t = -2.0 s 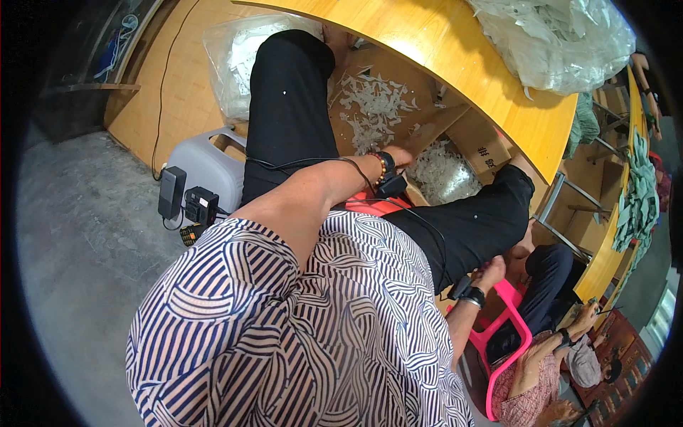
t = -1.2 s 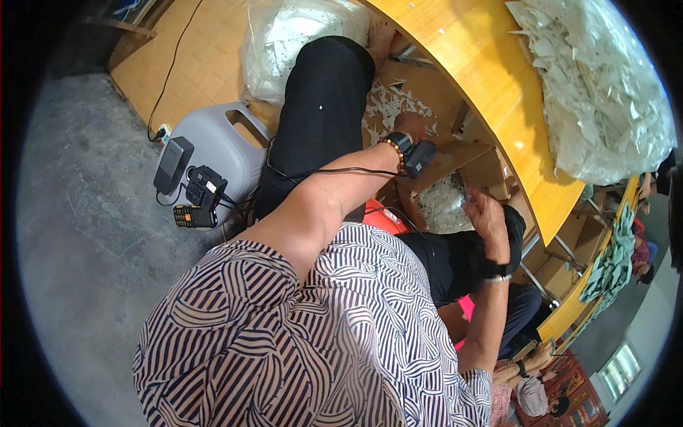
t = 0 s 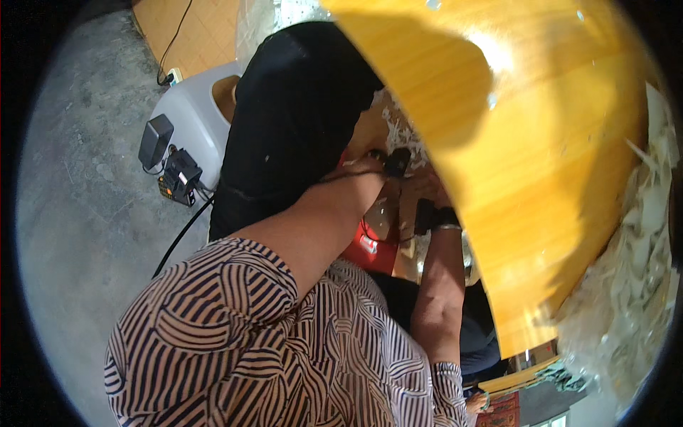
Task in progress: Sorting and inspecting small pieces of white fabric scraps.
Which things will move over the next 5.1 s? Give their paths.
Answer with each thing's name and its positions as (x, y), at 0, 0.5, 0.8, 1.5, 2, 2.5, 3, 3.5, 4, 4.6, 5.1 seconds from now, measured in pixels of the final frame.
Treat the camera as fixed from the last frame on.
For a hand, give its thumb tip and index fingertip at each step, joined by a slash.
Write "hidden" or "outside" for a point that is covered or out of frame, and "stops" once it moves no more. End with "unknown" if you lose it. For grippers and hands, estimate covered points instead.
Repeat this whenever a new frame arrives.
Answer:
brown cardboard box: (418, 240) (418, 240) (418, 240) (418, 240) (418, 240) (418, 240) (418, 240) (418, 240) (476, 198) (474, 196) (477, 201)
bunch of white fabric trimmings: (403, 133) hidden hidden hidden hidden hidden (460, 147) hidden hidden hidden hidden
left hand: (406, 55)/(407, 50) (430, 19)/(432, 13) outside outside (443, 7)/(449, 1) (428, 22)/(436, 15) (455, 152)/(466, 146) (457, 178)/(455, 177) (433, 87)/(438, 83) (437, 100)/(440, 95) (462, 78)/(470, 74)
right hand: (445, 161)/(442, 156) (461, 119)/(461, 113) (467, 99)/(469, 92) (466, 56)/(474, 50) (456, 68)/(467, 59) (437, 52)/(450, 41) (446, 156)/(461, 148) (456, 189)/(479, 189) (441, 161)/(450, 163) (465, 152)/(466, 153) (465, 168)/(466, 168)

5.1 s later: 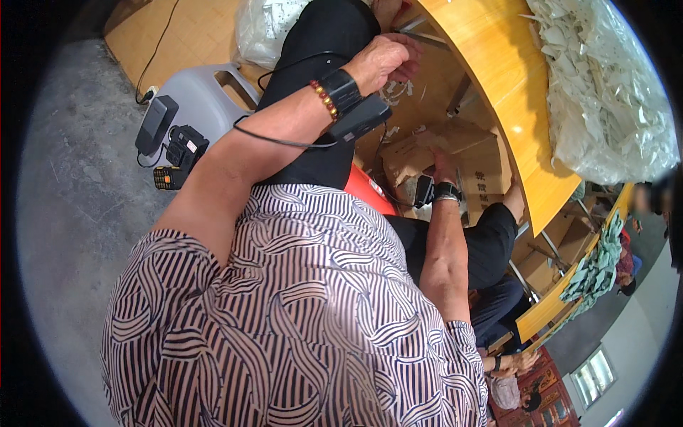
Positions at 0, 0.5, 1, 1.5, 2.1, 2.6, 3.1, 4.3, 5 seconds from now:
brown cardboard box: (448, 169) (440, 144) (409, 116) (429, 132) (445, 173) stops
left hand: (417, 56)/(423, 53) (417, 51)/(423, 50) (408, 63)/(415, 62) (398, 74)/(397, 72) (418, 63)/(421, 62) (398, 9)/(409, 5) (419, 12)/(427, 7) (420, 48)/(429, 42) (421, 39)/(433, 37)
right hand: (429, 147)/(430, 149) (419, 128)/(416, 130) (378, 118)/(384, 113) (385, 151)/(387, 142) (401, 142)/(405, 132) (393, 126)/(396, 115) (434, 137)/(435, 124) (536, 120)/(534, 110) (586, 118)/(579, 121)

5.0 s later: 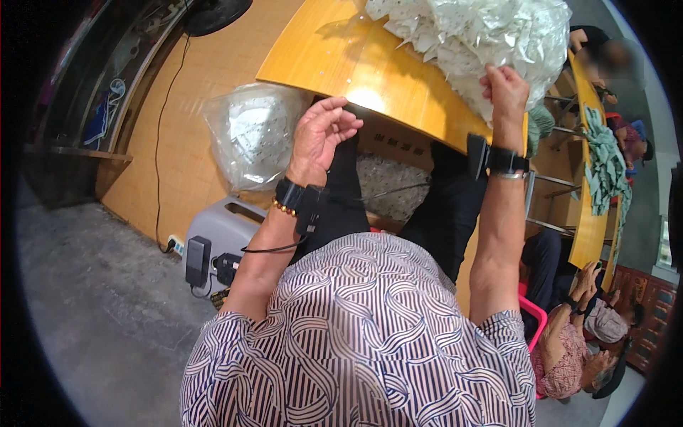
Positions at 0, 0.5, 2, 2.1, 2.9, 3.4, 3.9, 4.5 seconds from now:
white dotted fabric piece: hidden (417, 117) (380, 147) (379, 151) (369, 148) (361, 137) (357, 139) (367, 140)
left hand: (336, 111)/(343, 102) (394, 130)/(407, 134) (364, 135)/(369, 131) (362, 137)/(367, 133) (350, 129)/(366, 127) (342, 120)/(354, 116) (332, 120)/(346, 116) (338, 119)/(352, 115)
right hand: (487, 66)/(485, 73) (423, 140)/(418, 144) (404, 168)/(397, 157) (404, 168)/(397, 157) (407, 172)/(402, 163) (391, 181)/(394, 159) (382, 184)/(382, 182) (358, 173)/(358, 168)

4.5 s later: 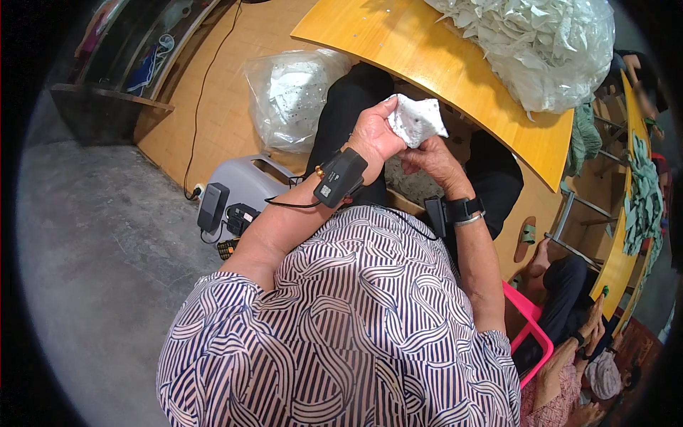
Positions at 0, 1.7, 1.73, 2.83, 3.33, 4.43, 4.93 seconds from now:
white dotted fabric piece: hidden hidden hidden (496, 123) (450, 166) (421, 148) (441, 158)
left hand: (389, 93)/(404, 92) (307, 87)/(320, 81) (311, 85)/(325, 79) (478, 107)/(486, 114) (450, 140)/(453, 142) (418, 113)/(425, 117) (442, 157)/(453, 127)
right hand: (402, 152)/(402, 148) (534, 98)/(530, 105) (532, 101)/(528, 109) (507, 141)/(498, 139) (471, 168)/(463, 163) (434, 188)/(430, 177) (462, 171)/(448, 161)

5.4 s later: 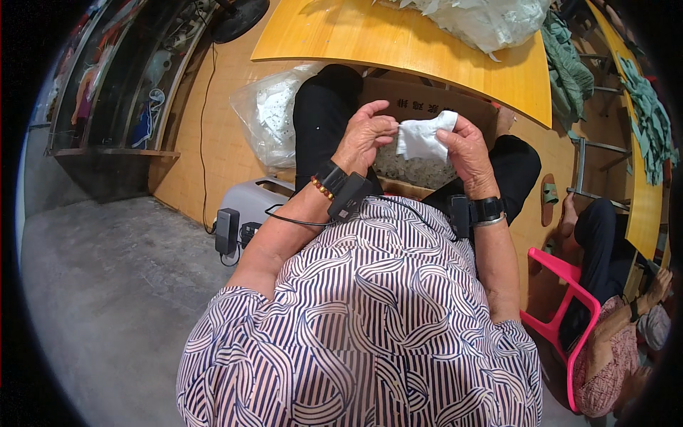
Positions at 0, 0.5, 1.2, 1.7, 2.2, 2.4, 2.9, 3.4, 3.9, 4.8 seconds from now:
white dotted fabric piece: (425, 138) (405, 118) (397, 133) (386, 124) (306, 101) (262, 98) hidden hidden hidden hidden
white dotted fabric piece: hidden hidden hidden hidden hidden hidden hidden outside (425, 63) (410, 94)
left hand: (393, 122)/(387, 106) (400, 112)/(413, 116) (385, 107)/(398, 105) (370, 106)/(383, 98) (281, 94)/(286, 79) (241, 98)/(251, 90) (266, 118)/(275, 116) (317, 87)/(336, 77) (400, 90)/(419, 90) (397, 89)/(407, 80)
right hand: (440, 132)/(435, 119) (402, 138)/(399, 126) (416, 138)/(404, 133) (430, 139)/(427, 139) (432, 148)/(428, 146) (431, 146)/(427, 144) (436, 81)/(433, 78) outside/(453, 2) (434, 108)/(435, 99) (429, 119)/(428, 119)

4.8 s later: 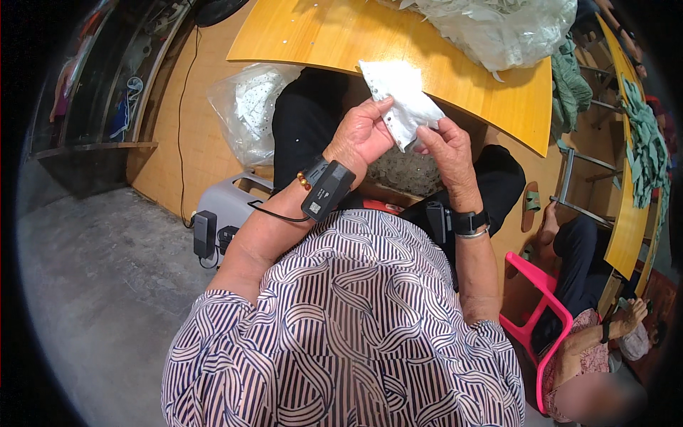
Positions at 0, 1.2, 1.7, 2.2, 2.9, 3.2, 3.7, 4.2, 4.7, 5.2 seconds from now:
white dotted fabric piece: (401, 101) (392, 143) (253, 103) (258, 92) hidden hidden hidden hidden hidden hidden
white dotted fabric piece: hidden hidden hidden (485, 7) (406, 123) (390, 116) (380, 116) (371, 123) (395, 140) (405, 134)
left hand: (388, 97)/(399, 86) (388, 136)/(402, 128) (240, 100)/(249, 93) (248, 111)/(256, 104) (406, 113)/(421, 116) (401, 104)/(409, 105) (383, 97)/(397, 99) (369, 99)/(382, 102) (410, 165)/(418, 146) (388, 140)/(391, 115)
right hand: (419, 132)/(418, 129) (406, 132)/(399, 127) (458, 23)/(459, 19) (480, 17)/(491, 26) (424, 141)/(420, 141) (419, 148)/(414, 147) (401, 151)/(407, 137) (405, 150)/(408, 154) (414, 137)/(403, 137) (432, 125)/(423, 117)

